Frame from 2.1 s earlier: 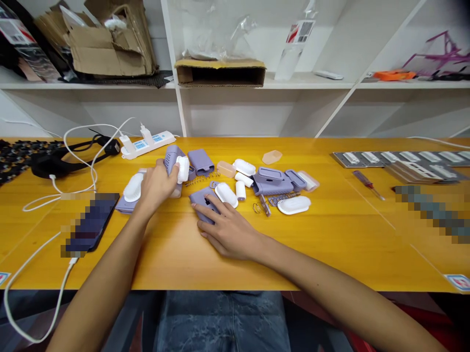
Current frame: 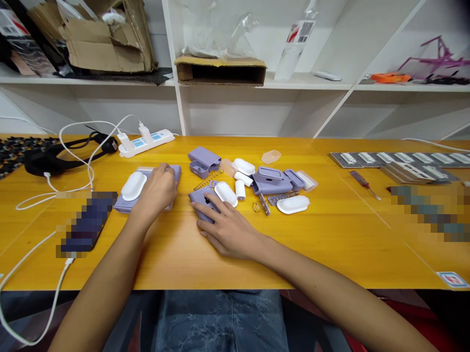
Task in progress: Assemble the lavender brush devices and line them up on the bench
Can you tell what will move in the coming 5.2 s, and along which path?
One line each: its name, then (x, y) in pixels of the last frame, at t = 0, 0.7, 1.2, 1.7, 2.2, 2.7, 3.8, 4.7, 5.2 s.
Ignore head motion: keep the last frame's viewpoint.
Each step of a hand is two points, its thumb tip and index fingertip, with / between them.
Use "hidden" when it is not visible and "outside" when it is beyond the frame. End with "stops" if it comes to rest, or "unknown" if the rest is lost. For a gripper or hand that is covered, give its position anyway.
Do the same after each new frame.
assembled lavender brush with white pad: (172, 184) (161, 188) stops
lavender perforated brush housing: (204, 202) (206, 210) (234, 195) (230, 181) (207, 194) (207, 201) (217, 218) (214, 228) (213, 229)
white lint roller: (240, 190) (240, 190) (240, 190) (240, 190) (240, 190) (239, 189) (245, 177) (237, 198) (232, 201)
left hand: (172, 180)/(174, 176) (197, 172)/(200, 165) (240, 214)/(235, 173) (218, 176)/(212, 159) (195, 162)/(207, 173) (207, 169)/(210, 176) (229, 189)/(226, 185) (239, 223)/(244, 191) (236, 221)/(242, 198)
right hand: (205, 232)/(200, 227) (209, 225)/(196, 215) (239, 177)/(232, 182) (241, 196)/(242, 178) (207, 228)/(202, 203) (243, 198)/(233, 186) (245, 185)/(240, 165) (236, 206)/(230, 188) (229, 210)/(228, 192)

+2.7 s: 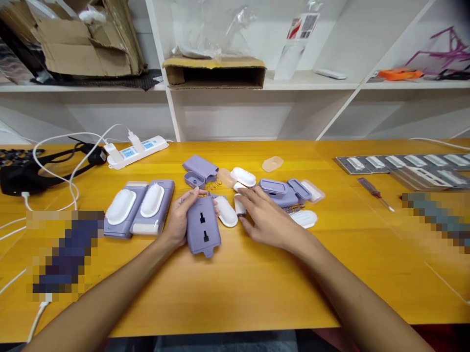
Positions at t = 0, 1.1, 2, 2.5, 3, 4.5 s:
lavender perforated brush housing: (203, 225) (214, 247) (210, 265) (209, 265) (209, 267) (209, 271)
white lint roller: (239, 205) (246, 197) (237, 230) (232, 230) (231, 233) (234, 239)
left hand: (202, 188)/(206, 193) (227, 214)/(225, 203) (240, 260)/(245, 213) (236, 257)/(243, 221) (234, 255)/(236, 230) (243, 262)/(240, 212)
right hand: (243, 215)/(232, 202) (246, 208)/(239, 182) (236, 240)/(228, 216) (228, 242)/(227, 216) (228, 244)/(223, 220) (235, 245)/(219, 234)

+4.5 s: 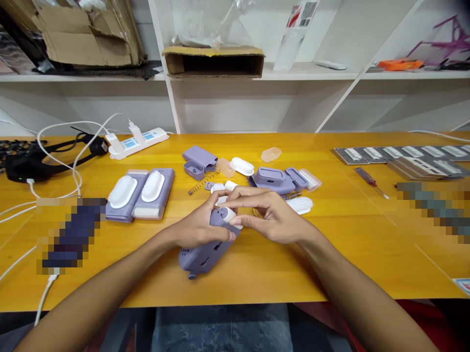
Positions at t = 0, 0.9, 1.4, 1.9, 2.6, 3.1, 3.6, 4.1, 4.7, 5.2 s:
lavender perforated brush housing: (206, 248) (203, 247) (207, 231) (208, 226) (205, 214) (210, 205) (213, 199) stops
white lint roller: (229, 216) (223, 215) (218, 199) (213, 195) (207, 192) (211, 194) (219, 185) stops
left hand: (237, 238)/(237, 196) (232, 232)/(234, 203) (227, 213)/(226, 194) (224, 206)/(221, 189) (219, 203)/(210, 185) (225, 211)/(214, 176) (226, 206)/(214, 178) stops
right hand: (230, 222)/(215, 211) (231, 211)/(222, 196) unknown

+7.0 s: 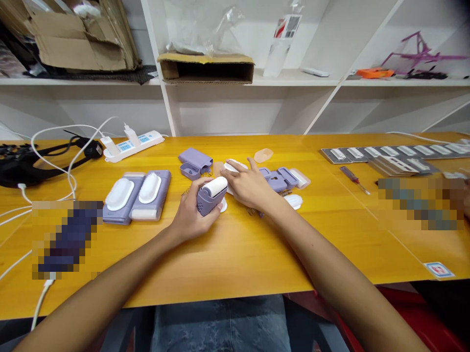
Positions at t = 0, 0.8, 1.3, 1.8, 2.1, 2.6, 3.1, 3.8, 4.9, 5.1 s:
lavender perforated brush housing: (210, 199) (210, 201) (209, 201) (210, 201) (210, 202) (210, 203) (210, 204) (207, 206) (215, 191) (227, 186)
white lint roller: (215, 186) (216, 187) (216, 187) (216, 188) (217, 191) (214, 193) (213, 190) (208, 180) hidden hidden
translucent roller cap: (219, 169) (228, 173) (229, 172) (221, 180) (216, 186) (212, 190) (212, 188) (204, 179) hidden hidden
right hand: (230, 182)/(220, 173) (237, 181)/(230, 184) (236, 177)/(224, 167) (231, 185)/(216, 166) (230, 188)/(211, 176) (225, 192)/(210, 183) (225, 194)/(212, 178) (209, 235)/(214, 172) (215, 221)/(226, 159) (235, 197)/(217, 171)

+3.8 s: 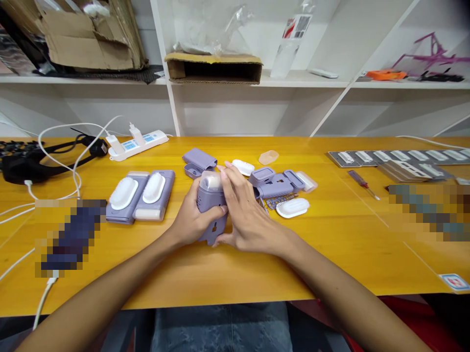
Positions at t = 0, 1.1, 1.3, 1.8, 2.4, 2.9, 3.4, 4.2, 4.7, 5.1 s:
lavender perforated brush housing: (212, 207) (221, 193) (234, 188) (215, 194) (187, 172) (197, 177) (200, 179) (202, 180) stops
metal coil spring: (273, 203) (273, 203) (273, 203) (273, 203) (273, 203) (273, 203) (246, 216) (266, 242) (266, 242) (269, 268)
small lavender frame clip: hidden hidden hidden hidden hidden hidden (250, 205) (229, 187) stops
right hand: (212, 237)/(221, 173) (220, 223)/(232, 159) (242, 200)/(222, 172) (236, 202)/(212, 183) (248, 177)/(239, 174) (255, 191)/(263, 196) (250, 198)/(258, 208) (243, 216)/(243, 210) (253, 268)/(244, 254) (247, 264)/(238, 248)

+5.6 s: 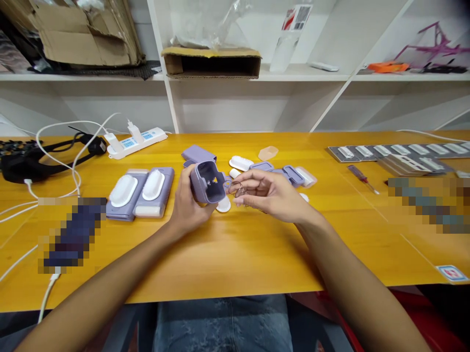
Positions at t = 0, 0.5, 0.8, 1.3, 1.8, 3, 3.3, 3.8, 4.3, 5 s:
lavender perforated brush housing: (208, 183) (211, 191) (233, 216) (232, 215) (229, 212) stops
metal coil spring: (239, 191) (251, 167) (256, 163) (253, 166) (253, 166) (274, 154) (280, 155) (270, 161) (260, 167) (254, 168)
lavender oval insert plate: hidden (194, 169) (194, 169) (194, 169) (194, 169) (210, 165) (216, 170) (221, 173) (223, 175) (225, 181)
left hand: (216, 197)/(201, 169) (218, 212)/(218, 181) (236, 243)/(240, 219) (241, 235)/(243, 203) (219, 232)/(228, 187) (199, 180)/(213, 176) (203, 185)/(218, 183) (209, 191)/(223, 187) (211, 195)/(225, 191) (213, 196)/(229, 185)
right hand: (235, 202)/(233, 185) (249, 169)/(244, 164) (253, 164)/(251, 163) (249, 167)/(246, 165) (245, 168)/(241, 164) (268, 154)/(275, 151) (268, 159)/(279, 147) (254, 165)/(268, 155) (246, 171)/(259, 160) (244, 171)/(252, 162)

